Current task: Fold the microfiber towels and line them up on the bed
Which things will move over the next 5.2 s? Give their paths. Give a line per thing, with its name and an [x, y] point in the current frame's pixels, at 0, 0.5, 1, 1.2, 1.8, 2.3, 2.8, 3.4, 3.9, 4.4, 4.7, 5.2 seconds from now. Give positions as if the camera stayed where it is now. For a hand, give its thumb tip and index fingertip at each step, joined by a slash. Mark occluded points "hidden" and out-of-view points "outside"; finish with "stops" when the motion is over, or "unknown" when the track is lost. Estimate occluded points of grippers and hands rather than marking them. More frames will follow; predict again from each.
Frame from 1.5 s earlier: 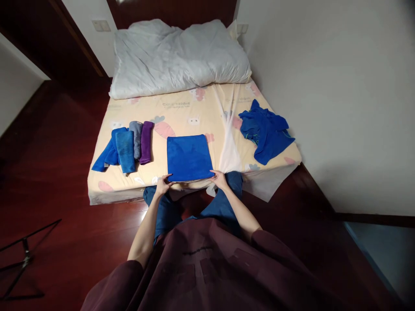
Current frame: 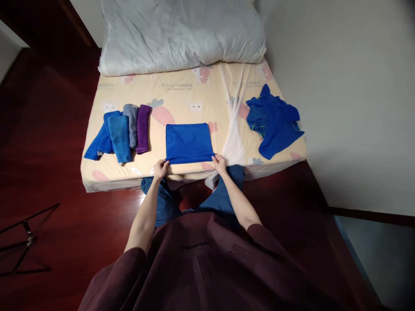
blue microfiber towel: [189, 143] [189, 143] [189, 144] [189, 144] [189, 143] [189, 143] [189, 154] stops
left hand: [168, 161]/[168, 164] [168, 158]/[167, 160] [168, 160]/[167, 163] [167, 160]/[166, 161] [174, 166]/[177, 157] [174, 161]/[179, 153] [167, 177]/[175, 170] [166, 172]/[169, 168] [165, 165]/[165, 168] [166, 165]/[162, 160] [174, 171]/[177, 162] [170, 169]/[174, 159]

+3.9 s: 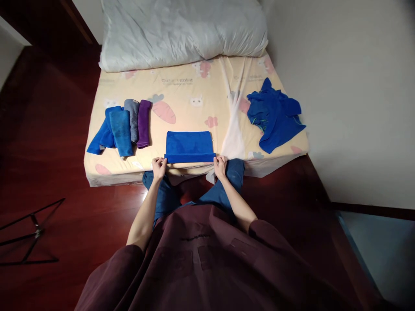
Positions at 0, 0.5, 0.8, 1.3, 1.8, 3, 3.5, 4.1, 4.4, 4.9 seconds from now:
blue microfiber towel: [190, 148] [190, 148] [190, 148] [189, 147] [190, 153] [190, 153] [190, 152] [190, 154] [190, 158] [189, 158]
left hand: [166, 159]/[165, 161] [166, 158]/[163, 153] [174, 164]/[177, 156] [170, 162]/[174, 153] [168, 170]/[174, 160] [170, 160]/[168, 154] [176, 166]/[181, 156] [171, 165]/[177, 156] [168, 170]/[174, 161] [167, 159]/[166, 158]
right hand: [215, 158]/[214, 160] [218, 158]/[217, 153] [208, 163]/[204, 155] [209, 160]/[204, 152] [213, 167]/[206, 159] [212, 156]/[212, 150] [204, 163]/[200, 154] [210, 161]/[204, 155] [213, 165]/[207, 157] [212, 156]/[212, 158]

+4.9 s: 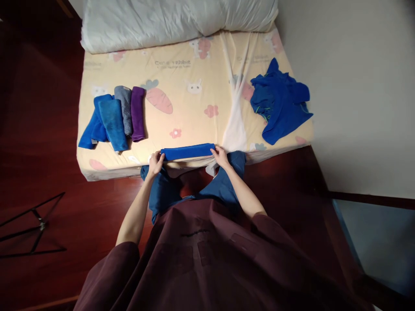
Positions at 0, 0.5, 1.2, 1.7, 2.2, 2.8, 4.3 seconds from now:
blue microfiber towel: [187, 152] [187, 151] [187, 151] [186, 151] [186, 152] [187, 151] [136, 129]
left hand: [163, 154]/[162, 152] [164, 152]/[161, 149] [175, 163]/[174, 149] [172, 168]/[169, 163] [167, 155]/[167, 161] [165, 150]/[160, 152] [103, 117]/[100, 110]
right hand: [211, 149]/[211, 151] [211, 146]/[212, 145] [201, 158]/[198, 146] [207, 148]/[204, 141] [206, 150]/[201, 144] [206, 152]/[202, 147] [146, 150]/[146, 145]

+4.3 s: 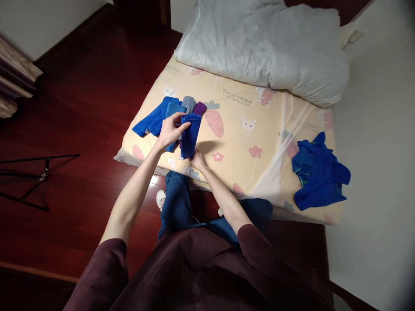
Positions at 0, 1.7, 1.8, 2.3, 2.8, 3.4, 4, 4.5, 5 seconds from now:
blue microfiber towel: [189, 136] [184, 121] [184, 122] [183, 129] stops
blue microfiber towel: [322, 177] [321, 178] [320, 178] [318, 179] [248, 174] [247, 177] [250, 177] [245, 184] [232, 191]
left hand: [190, 123]/[188, 115] [199, 151]/[195, 152] [199, 150]/[196, 151] [217, 168]/[216, 164] [222, 213]/[223, 207] [215, 208]/[219, 205] [217, 211]/[219, 209] [203, 205]/[207, 202] [187, 195]/[184, 190]
right hand: [188, 157]/[189, 152] [297, 194]/[302, 190] [296, 191]/[299, 187] [296, 185]/[294, 179] [227, 199]/[224, 193] [218, 207]/[213, 204] [219, 210]/[215, 206] [217, 217]/[215, 217] [232, 213]/[230, 215]

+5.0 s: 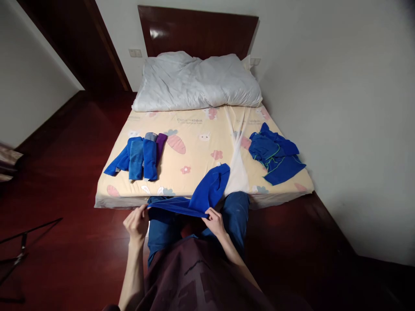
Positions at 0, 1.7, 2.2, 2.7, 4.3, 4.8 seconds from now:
blue microfiber towel: [202, 195] [98, 233] [96, 238] [109, 231] [117, 235] [155, 199]
right hand: [204, 214]/[204, 217] [176, 231]/[169, 222] [171, 223]/[166, 221] [187, 225]/[188, 222] [193, 240]/[190, 242] [227, 186]/[226, 182]

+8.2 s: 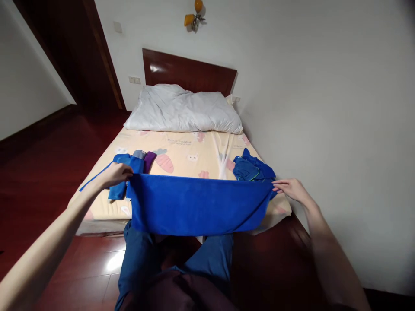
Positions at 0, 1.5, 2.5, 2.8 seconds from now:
blue microfiber towel: [200, 204] [196, 192] [191, 192] [192, 190]
left hand: [134, 170]/[134, 172] [145, 213]/[148, 213] [167, 175]/[159, 169] [171, 179]/[165, 173]
right hand: [271, 183]/[272, 184] [246, 212]/[241, 208] [227, 175]/[233, 174] [222, 180]/[226, 175]

